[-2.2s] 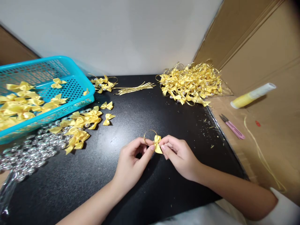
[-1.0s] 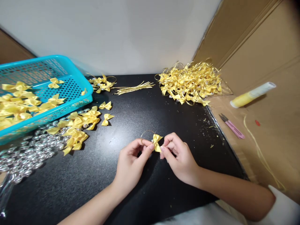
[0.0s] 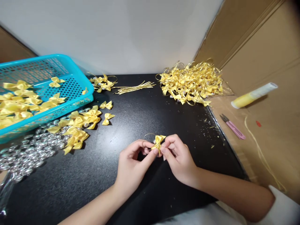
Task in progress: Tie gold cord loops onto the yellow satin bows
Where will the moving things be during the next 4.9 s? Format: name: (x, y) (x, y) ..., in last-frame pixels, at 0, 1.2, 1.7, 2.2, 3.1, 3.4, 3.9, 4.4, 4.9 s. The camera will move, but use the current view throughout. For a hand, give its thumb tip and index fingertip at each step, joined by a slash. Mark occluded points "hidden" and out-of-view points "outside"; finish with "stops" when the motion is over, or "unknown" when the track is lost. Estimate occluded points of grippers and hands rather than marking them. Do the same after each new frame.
right hand: (161, 148)/(165, 150) (160, 150)/(160, 158) stops

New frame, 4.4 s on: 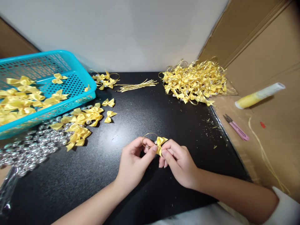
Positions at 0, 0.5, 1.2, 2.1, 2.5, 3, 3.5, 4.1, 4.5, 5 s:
left hand: (156, 146)/(153, 151) (156, 146)/(153, 151) (155, 145)/(154, 150) (156, 146)/(155, 151) (157, 144)/(152, 143) (157, 146)/(147, 138) (158, 147)/(150, 140) (158, 149)/(148, 143) (157, 149)/(148, 147) (157, 149)/(147, 148)
right hand: (162, 150)/(162, 158) (163, 149)/(162, 158) (162, 149)/(162, 157) (161, 148)/(161, 155) (162, 148)/(162, 155) (165, 146)/(162, 150) (164, 147)/(161, 151) (162, 146)/(160, 150) (162, 149)/(163, 146) (179, 136)/(179, 139)

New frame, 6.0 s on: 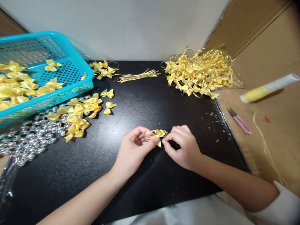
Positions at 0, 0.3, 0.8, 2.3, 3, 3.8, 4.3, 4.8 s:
yellow satin bow with gold cord: (159, 136) (159, 136) (159, 136) (157, 141) (158, 140) (160, 141) (158, 141) (161, 142)
left hand: (161, 140)/(153, 139) (160, 141)/(151, 137) (160, 139)/(151, 136) (161, 144)/(156, 143) (156, 143)/(155, 145) (161, 144)/(155, 142) (160, 144)/(155, 142) (162, 143)/(154, 140)

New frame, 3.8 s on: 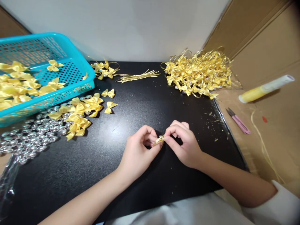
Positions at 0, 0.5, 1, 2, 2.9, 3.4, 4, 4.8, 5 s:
left hand: (161, 143)/(155, 141) (160, 142)/(155, 141) (162, 142)/(154, 138) (162, 140)/(160, 141) (159, 146)/(160, 147) (159, 147)/(159, 148) (162, 143)/(159, 143) (159, 139)/(162, 141) (161, 139)/(161, 140)
right hand: (167, 135)/(167, 141) (162, 137)/(161, 143) (167, 134)/(164, 140) (167, 136)/(167, 138) (174, 133)/(175, 135) (187, 127)/(190, 129) (184, 126)/(187, 126) (184, 135)/(184, 138) (183, 138)/(183, 140)

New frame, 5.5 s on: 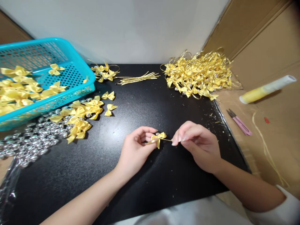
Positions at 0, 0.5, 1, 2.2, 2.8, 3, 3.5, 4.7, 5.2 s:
yellow satin bow with gold cord: (159, 138) (158, 139) (158, 142) (162, 150) (153, 141) (156, 141) (159, 146) (157, 143) (158, 143)
left hand: (158, 143)/(156, 134) (157, 144)/(157, 140) (157, 145)/(161, 143) (167, 145)/(166, 146) (163, 131)/(163, 133) (164, 134)/(164, 129) (167, 142)/(169, 142) (162, 138)/(156, 138) (159, 139)/(157, 141)
right hand: (182, 142)/(183, 146) (182, 140)/(184, 143) (180, 143)/(182, 145) (174, 132)/(175, 133) (169, 131)/(169, 134) (168, 134)/(167, 139) (165, 138)/(164, 141) (165, 134)/(169, 137) (163, 134)/(164, 138)

